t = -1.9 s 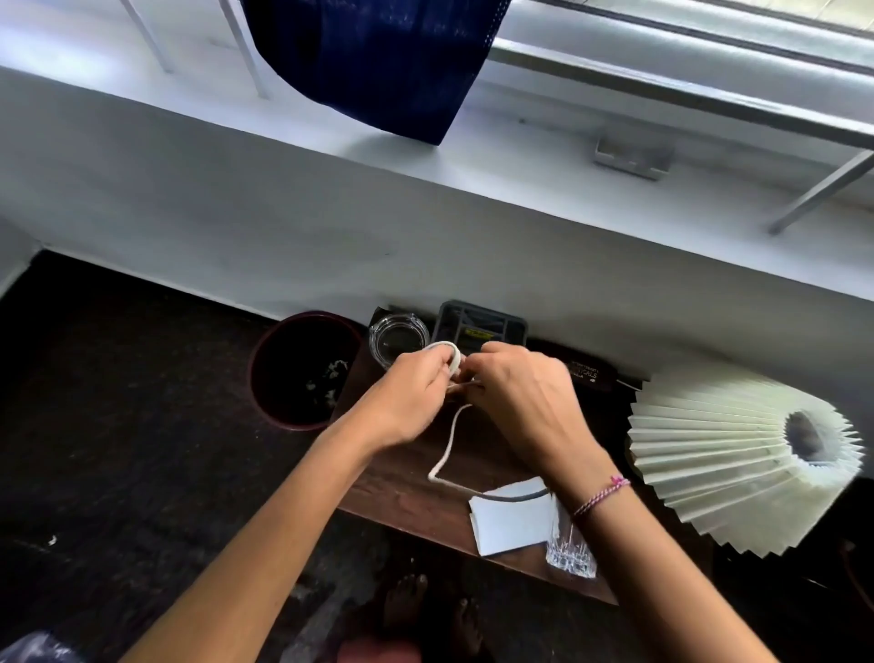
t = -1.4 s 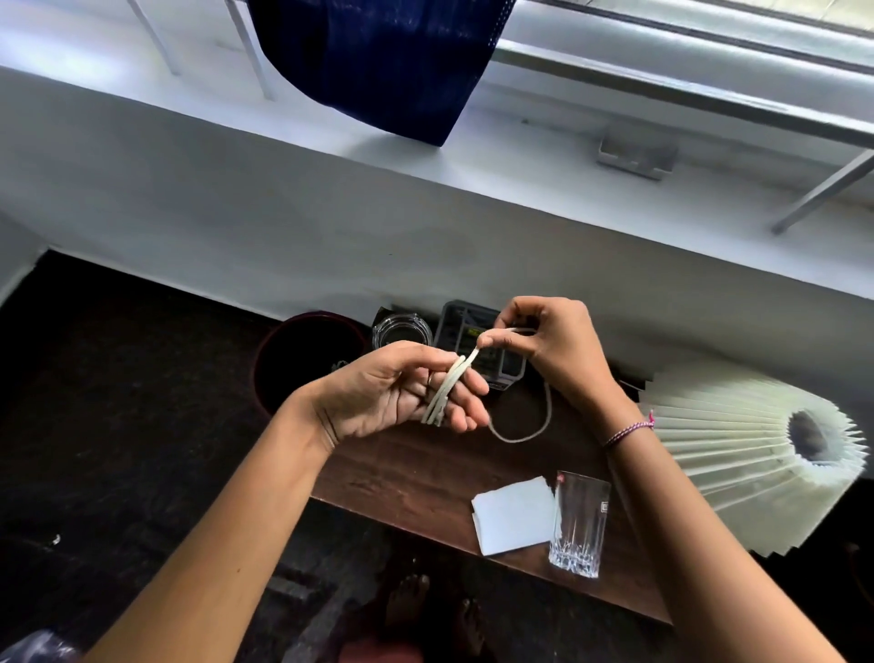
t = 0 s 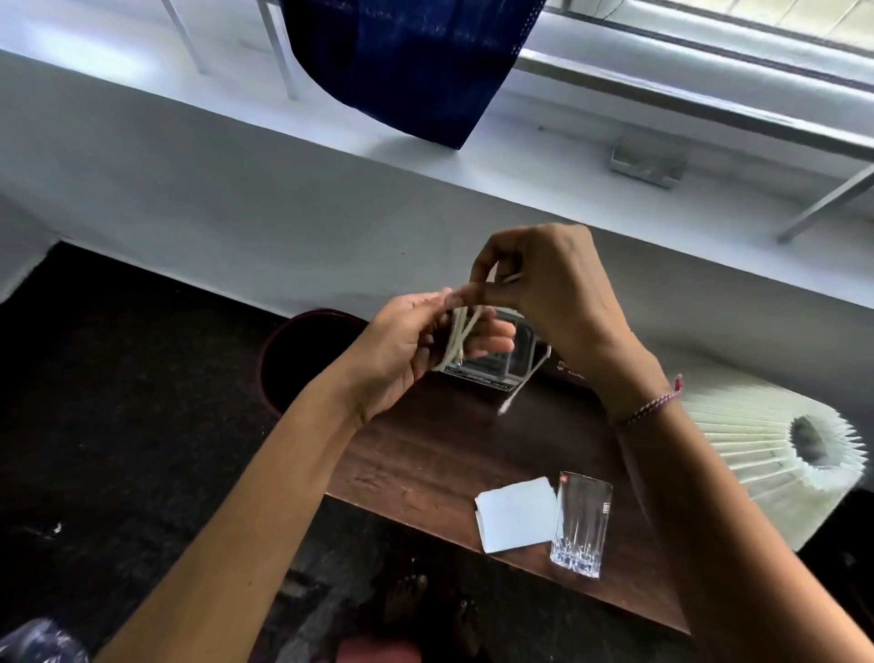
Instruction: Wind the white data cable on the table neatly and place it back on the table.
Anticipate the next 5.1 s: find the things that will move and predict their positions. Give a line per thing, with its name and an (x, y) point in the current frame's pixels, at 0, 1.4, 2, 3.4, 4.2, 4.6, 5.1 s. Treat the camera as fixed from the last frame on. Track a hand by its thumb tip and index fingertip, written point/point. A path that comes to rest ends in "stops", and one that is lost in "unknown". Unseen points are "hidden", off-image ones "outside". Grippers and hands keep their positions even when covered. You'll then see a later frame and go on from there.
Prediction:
white data cable: (457, 338) (454, 308) (496, 374) (482, 423) (484, 364) (485, 373) (498, 378)
left hand: (451, 290)/(493, 317) (435, 264)/(493, 282) (495, 322)/(563, 368) (499, 390)/(518, 435) (453, 330)/(446, 362) (462, 342)/(451, 372) (464, 331)/(455, 377)
right hand: (449, 299)/(468, 286) (455, 312)/(488, 336) (498, 288)/(504, 305) (525, 356)/(526, 345) (496, 388)/(489, 367) (491, 398)/(480, 367) (501, 397)/(503, 387)

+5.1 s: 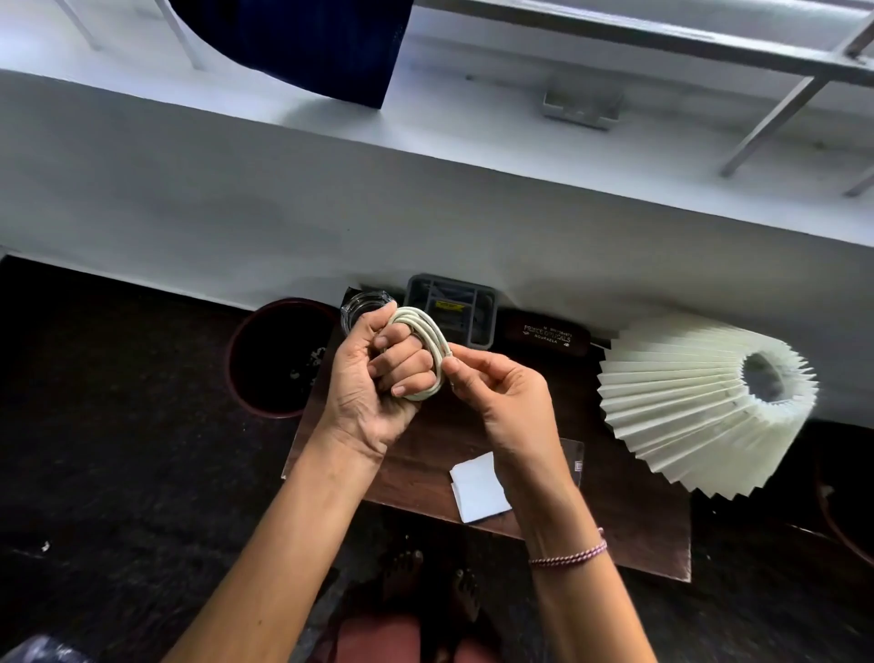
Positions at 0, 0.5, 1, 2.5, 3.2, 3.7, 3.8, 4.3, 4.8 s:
white data cable: (432, 344) (451, 358) (443, 377) (488, 369) (465, 391) (469, 388) (469, 393) (489, 392) (513, 381)
left hand: (394, 299)/(382, 347) (420, 302)/(400, 356) unknown
right hand: (439, 364)/(438, 353) (462, 388)/(444, 382) (433, 429)/(425, 380) (486, 364)/(499, 380) (476, 400)/(455, 387) (468, 393)/(467, 386) (476, 396)/(472, 383) (501, 393)/(504, 378) (525, 383)/(529, 373)

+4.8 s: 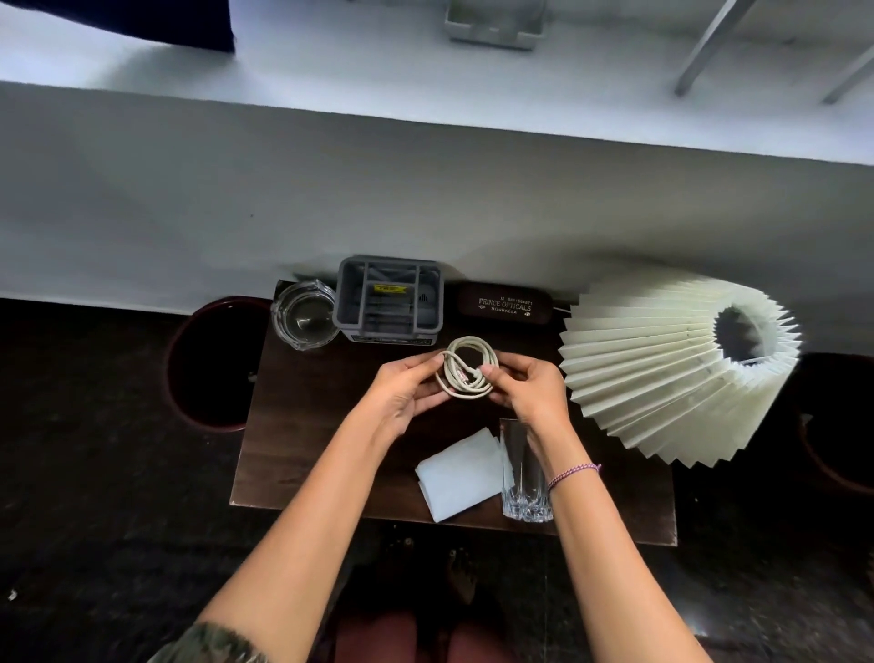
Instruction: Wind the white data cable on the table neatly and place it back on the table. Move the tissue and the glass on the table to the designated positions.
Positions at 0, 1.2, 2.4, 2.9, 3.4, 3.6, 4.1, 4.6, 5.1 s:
white data cable: (467, 368) (473, 341) (468, 350) stops
folded white tissue: (460, 474) (460, 474) (462, 484) (428, 448) (424, 380) (458, 302) (446, 272) (435, 290) (435, 293)
left hand: (446, 360)/(451, 355) (458, 356)/(454, 355) (455, 456)/(448, 447) (412, 439)/(408, 433) (407, 388)/(402, 357) (409, 356)/(395, 307) (447, 344)/(431, 293) (419, 341)/(415, 292) (486, 452)/(469, 425)
right hand: (481, 367)/(485, 354) (486, 341)/(494, 324) (463, 406)/(448, 384) (451, 426)/(459, 390) (426, 370)/(455, 337) (462, 293)/(499, 268) (452, 268)/(481, 236) (436, 281)/(467, 257) (543, 449)/(539, 437)

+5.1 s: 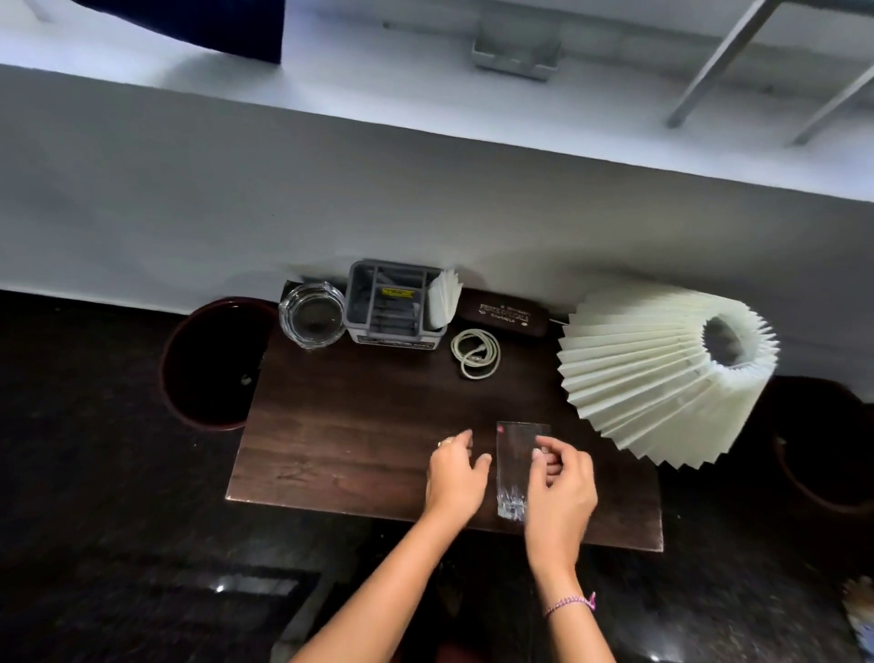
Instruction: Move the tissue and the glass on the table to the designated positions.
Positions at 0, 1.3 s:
clear drinking glass: (518, 470) (283, 282)
left hand: (486, 452)/(469, 427) (291, 310)/(266, 273)
right hand: (542, 449)/(538, 438) (297, 311)/(311, 274)

